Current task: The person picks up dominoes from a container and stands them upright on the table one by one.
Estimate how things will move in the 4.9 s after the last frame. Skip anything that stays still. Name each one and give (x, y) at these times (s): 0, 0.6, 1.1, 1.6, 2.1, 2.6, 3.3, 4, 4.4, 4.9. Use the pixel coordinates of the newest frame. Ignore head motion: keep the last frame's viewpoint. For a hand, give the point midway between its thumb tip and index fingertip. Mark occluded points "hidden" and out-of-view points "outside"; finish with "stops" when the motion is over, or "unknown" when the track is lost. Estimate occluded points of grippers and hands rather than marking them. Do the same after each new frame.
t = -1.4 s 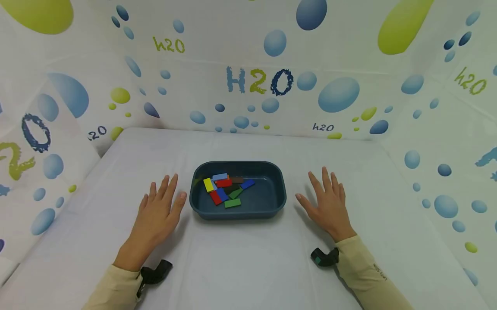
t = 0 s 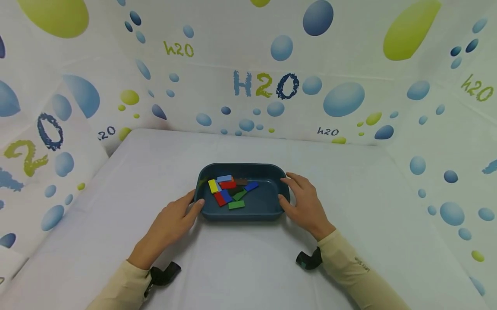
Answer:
green domino: (236, 205) (236, 205) (236, 205) (236, 205) (236, 205) (236, 205) (235, 205) (238, 197) (241, 191) (249, 186)
right hand: (274, 188) (254, 186) (245, 190) (238, 193) (235, 199) (231, 204) (229, 206) (232, 202) (234, 195) (241, 191)

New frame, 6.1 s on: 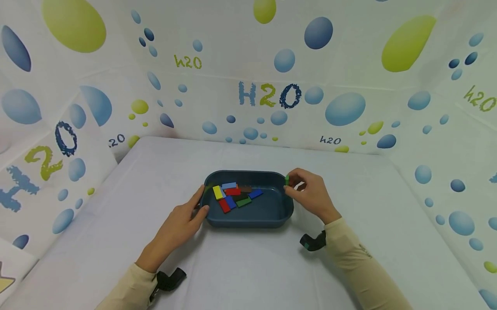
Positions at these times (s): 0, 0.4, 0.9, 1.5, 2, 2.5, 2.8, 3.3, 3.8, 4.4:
green domino: (287, 180) (298, 177) (304, 178) (305, 181) (307, 182) stops
right hand: (279, 184) (290, 182) (296, 181) (297, 185) (299, 186) (300, 186) (301, 186) (301, 186) (305, 183) (294, 174)

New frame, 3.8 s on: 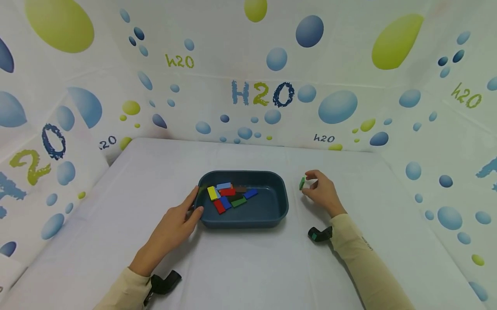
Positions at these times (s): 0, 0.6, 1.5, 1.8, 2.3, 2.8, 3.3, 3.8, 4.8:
blue domino: (251, 194) (251, 194) (251, 194) (251, 194) (251, 194) (253, 199) (253, 198) (255, 191) (261, 184)
right hand: (299, 182) (289, 172) (251, 186) (248, 194) (249, 198) (249, 201) (250, 201) (248, 194) (255, 187)

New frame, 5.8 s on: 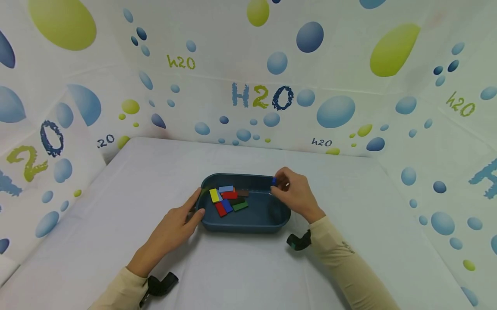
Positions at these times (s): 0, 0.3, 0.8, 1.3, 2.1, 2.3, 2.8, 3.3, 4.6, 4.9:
blue domino: (275, 182) (280, 181) (289, 178) (296, 176) (306, 175) (308, 174) (309, 177) (310, 180) (308, 185) (307, 186)
right hand: (267, 185) (273, 184) (281, 182) (288, 179) (298, 177) (299, 177) (301, 179) (303, 183) (301, 187) (300, 187)

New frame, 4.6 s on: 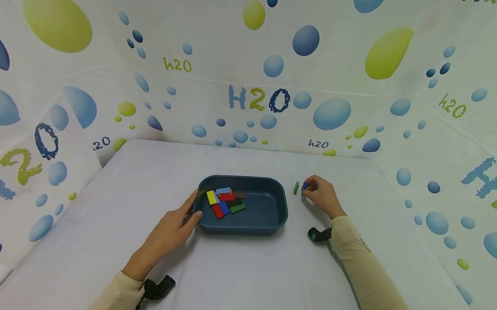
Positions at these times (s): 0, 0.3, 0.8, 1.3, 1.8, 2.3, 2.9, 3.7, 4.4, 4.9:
right hand: (298, 188) (297, 188) (304, 178) (290, 173) (273, 178) (249, 184) (236, 189) (227, 199) stops

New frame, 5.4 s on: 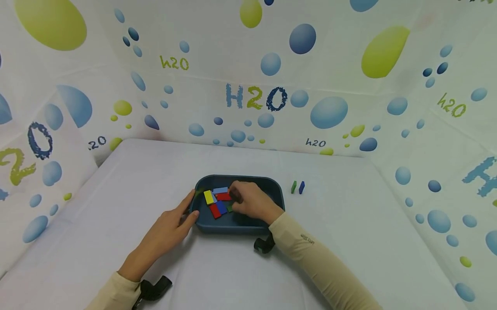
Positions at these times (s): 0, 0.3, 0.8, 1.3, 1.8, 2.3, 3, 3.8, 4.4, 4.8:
black domino: (234, 195) (237, 193) (246, 190) (267, 184) (288, 184) (297, 189) (295, 196) (295, 198) stops
right hand: (226, 199) (228, 197) (238, 194) (259, 185) (280, 186) (289, 191) (289, 198) stops

